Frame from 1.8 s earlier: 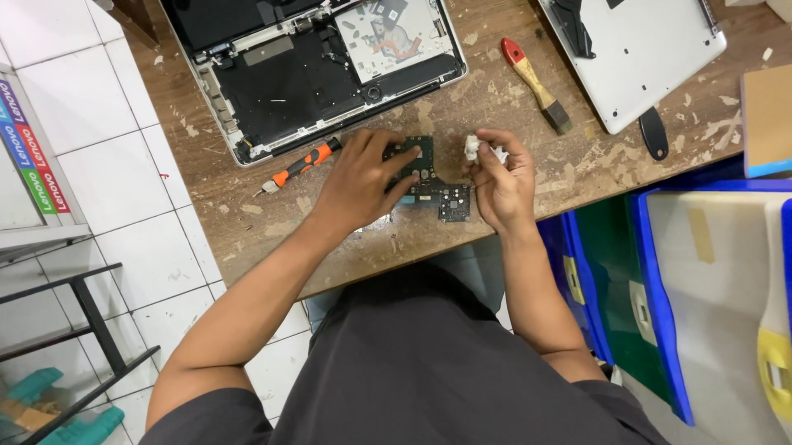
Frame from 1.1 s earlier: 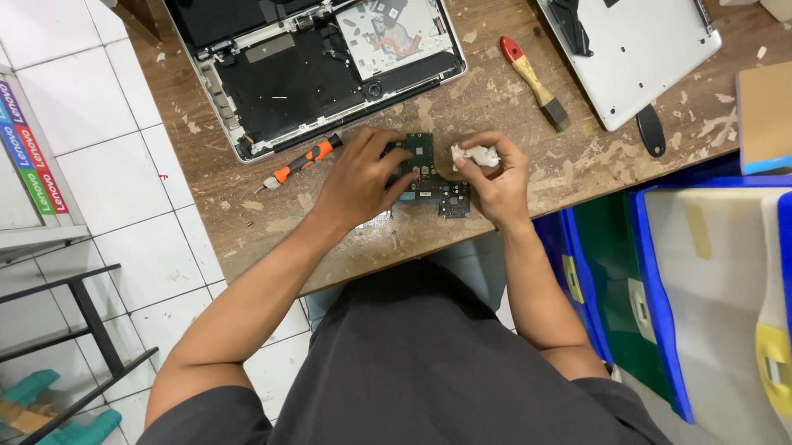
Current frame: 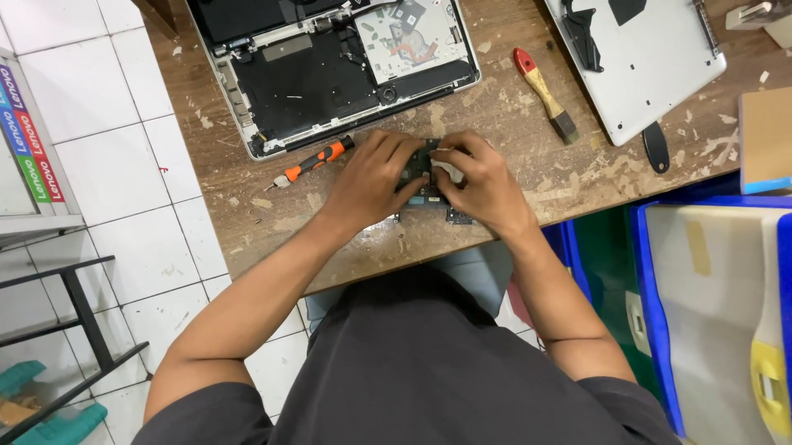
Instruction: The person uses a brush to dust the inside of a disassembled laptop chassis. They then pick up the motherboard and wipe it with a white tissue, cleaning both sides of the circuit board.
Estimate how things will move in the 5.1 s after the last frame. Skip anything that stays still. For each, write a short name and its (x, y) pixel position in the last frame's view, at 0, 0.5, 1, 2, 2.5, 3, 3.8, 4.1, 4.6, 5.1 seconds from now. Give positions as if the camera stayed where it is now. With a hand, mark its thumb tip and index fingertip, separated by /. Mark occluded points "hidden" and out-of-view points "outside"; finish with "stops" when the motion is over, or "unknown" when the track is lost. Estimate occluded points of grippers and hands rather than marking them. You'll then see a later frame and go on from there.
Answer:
green laptop motherboard: (415, 180) (415, 180) (415, 180) (415, 180) (421, 187) (426, 198) (420, 241) (421, 242) (409, 214) (410, 211)
crumpled white tissue: (448, 171) (444, 163) (441, 150) (500, 194) (496, 207) (528, 206) (542, 221) (523, 220) (477, 189) (434, 189)
left hand: (422, 181)/(423, 145) (422, 182)/(422, 141) (420, 178)/(417, 131) (395, 167)/(380, 151) (393, 197)/(355, 155) (394, 182)/(391, 160) (364, 229)/(362, 199) (377, 232)/(367, 206) (374, 198)/(356, 183) (385, 202)/(366, 170)
right hand: (438, 166)/(431, 160) (454, 162)/(434, 153) (456, 152)/(445, 150) (471, 195)/(487, 153) (471, 209)/(481, 177) (505, 205)/(515, 189) (526, 224)/(529, 207) (491, 226)/(496, 213) (461, 189)/(456, 182) (434, 181)/(422, 184)

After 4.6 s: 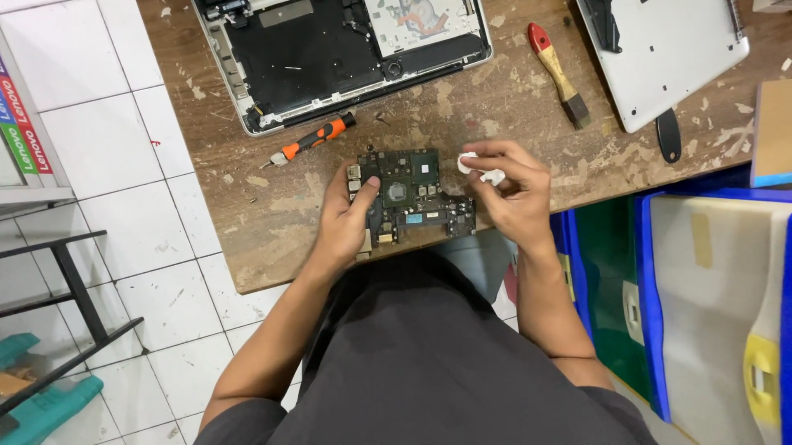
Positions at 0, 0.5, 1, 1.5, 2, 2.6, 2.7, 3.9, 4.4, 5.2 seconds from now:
crumpled white tissue: (483, 171) (437, 169) (471, 154) (427, 179) (434, 172) (437, 173) (439, 171) (432, 159) (429, 155) (440, 159)
left hand: (374, 178)/(355, 161) (385, 182)/(366, 148) stops
right hand: (466, 170)/(462, 163) (437, 161)/(425, 164) (465, 154)/(457, 153) (442, 169)/(417, 177) (433, 163)/(422, 167) (433, 163)/(423, 172) (434, 163)/(424, 168) (428, 154)/(421, 153) (428, 149)/(418, 149) (427, 163)/(430, 156)

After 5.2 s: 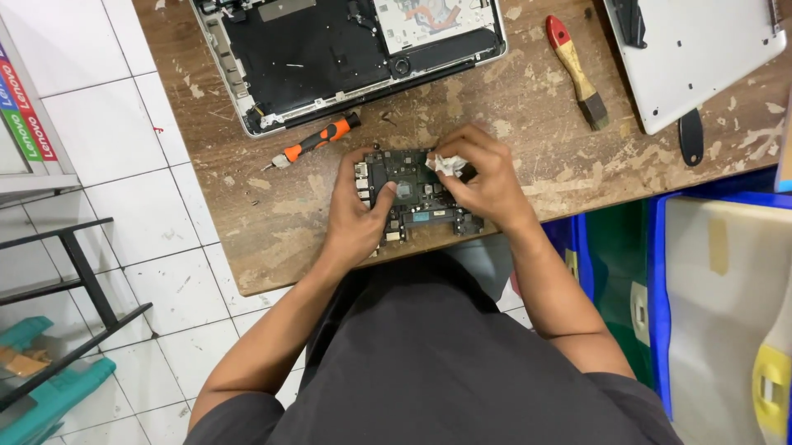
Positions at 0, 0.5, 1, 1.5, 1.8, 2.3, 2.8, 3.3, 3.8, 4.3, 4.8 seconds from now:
green laptop motherboard: (417, 193) (417, 191) (417, 193) (416, 193) (417, 192) (418, 193) (417, 192) (415, 192) (416, 212) (427, 237) (432, 244)
crumpled white tissue: (447, 164) (439, 161) (450, 164) (455, 169) (445, 159) (448, 160) (440, 169) (477, 142) (493, 121) stops
left hand: (389, 182)/(371, 147) (387, 181)/(372, 148) (388, 184)/(371, 149) (386, 183)/(370, 149) (388, 182)/(371, 150) (387, 183)/(371, 151) (387, 183)/(369, 150) (386, 185)/(368, 149) (384, 207)/(357, 163) (392, 228)/(373, 182) (399, 232)/(383, 188)
right hand: (433, 167)/(437, 159) (422, 161)/(422, 158) (435, 164)/(440, 165) (435, 169)/(444, 171) (432, 154)/(437, 156) (433, 158)/(439, 160) (423, 169)/(427, 166) (463, 133)/(465, 132) (518, 174)/(528, 131) (469, 221)/(468, 184) (456, 226)/(474, 197)

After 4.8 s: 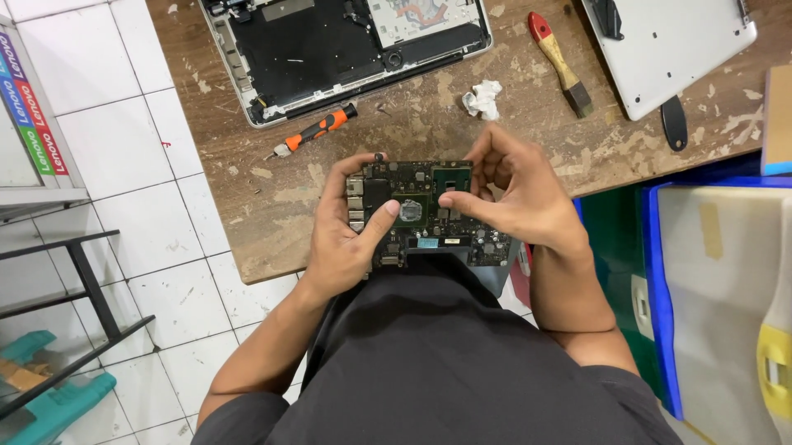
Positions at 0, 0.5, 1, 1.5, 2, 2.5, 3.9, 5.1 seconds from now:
right hand: (449, 197)/(465, 167) (453, 210)/(467, 167) (460, 193)/(469, 169) (459, 191)/(469, 169) (456, 153)/(467, 171) (450, 169)/(463, 167) (459, 178)/(462, 162) (484, 169)/(492, 161)

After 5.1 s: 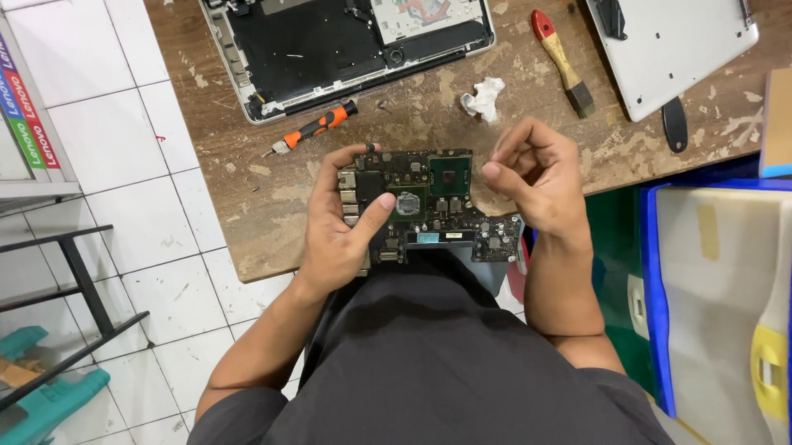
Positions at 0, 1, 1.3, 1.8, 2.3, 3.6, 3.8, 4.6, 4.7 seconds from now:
green laptop motherboard: (423, 205) (428, 207) (429, 207) (414, 192) (432, 188) (448, 226) (452, 245) stops
crumpled white tissue: (483, 98) (483, 98) (483, 98) (483, 98) (492, 88) (561, 171) (558, 187) (552, 209) (548, 205)
left hand: (390, 196)/(371, 152) (398, 197)/(384, 155) (397, 195)/(381, 151) (381, 183)/(352, 131) (377, 173)/(347, 107) (385, 210)/(372, 147) (390, 230)/(384, 165) (399, 230)/(391, 169) (399, 228)/(391, 170)
right hand: (487, 168)/(494, 160) (466, 139)/(468, 172) (472, 143)/(468, 166) (505, 126)/(513, 124) (476, 116)/(485, 95) (542, 188)/(541, 183) (520, 197)/(524, 175) (487, 199)/(487, 208) (496, 186)/(483, 202)

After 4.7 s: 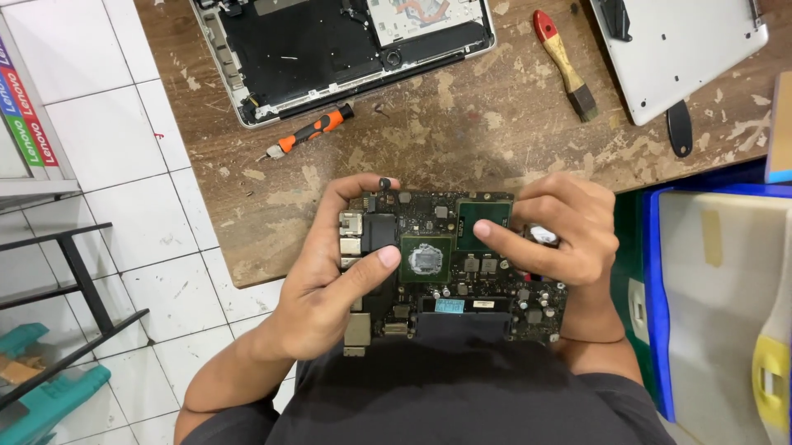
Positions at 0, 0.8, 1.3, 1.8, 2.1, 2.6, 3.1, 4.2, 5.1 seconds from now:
green laptop motherboard: (450, 265) (450, 276) (452, 276) (409, 184) (403, 172) stops
crumpled white tissue: (542, 234) (559, 241) (554, 253) (518, 140) (478, 133) (466, 124) (453, 129) (423, 148) (429, 151)
left hand: (392, 249)/(385, 187) (392, 257)/(388, 194) (397, 257)/(395, 195) (376, 168)/(362, 135) (372, 160)/(360, 128) (374, 159)/(360, 124) (375, 159)/(360, 124) (375, 163)/(363, 127) (375, 161)/(365, 130)
right hand: (492, 202)/(479, 220) (509, 223)/(505, 227) (497, 227)/(487, 237) (512, 145)/(535, 115) (470, 140)/(490, 107) (454, 128)/(467, 102) (445, 143)/(449, 126) (426, 148)/(420, 146) (429, 161)/(422, 140)

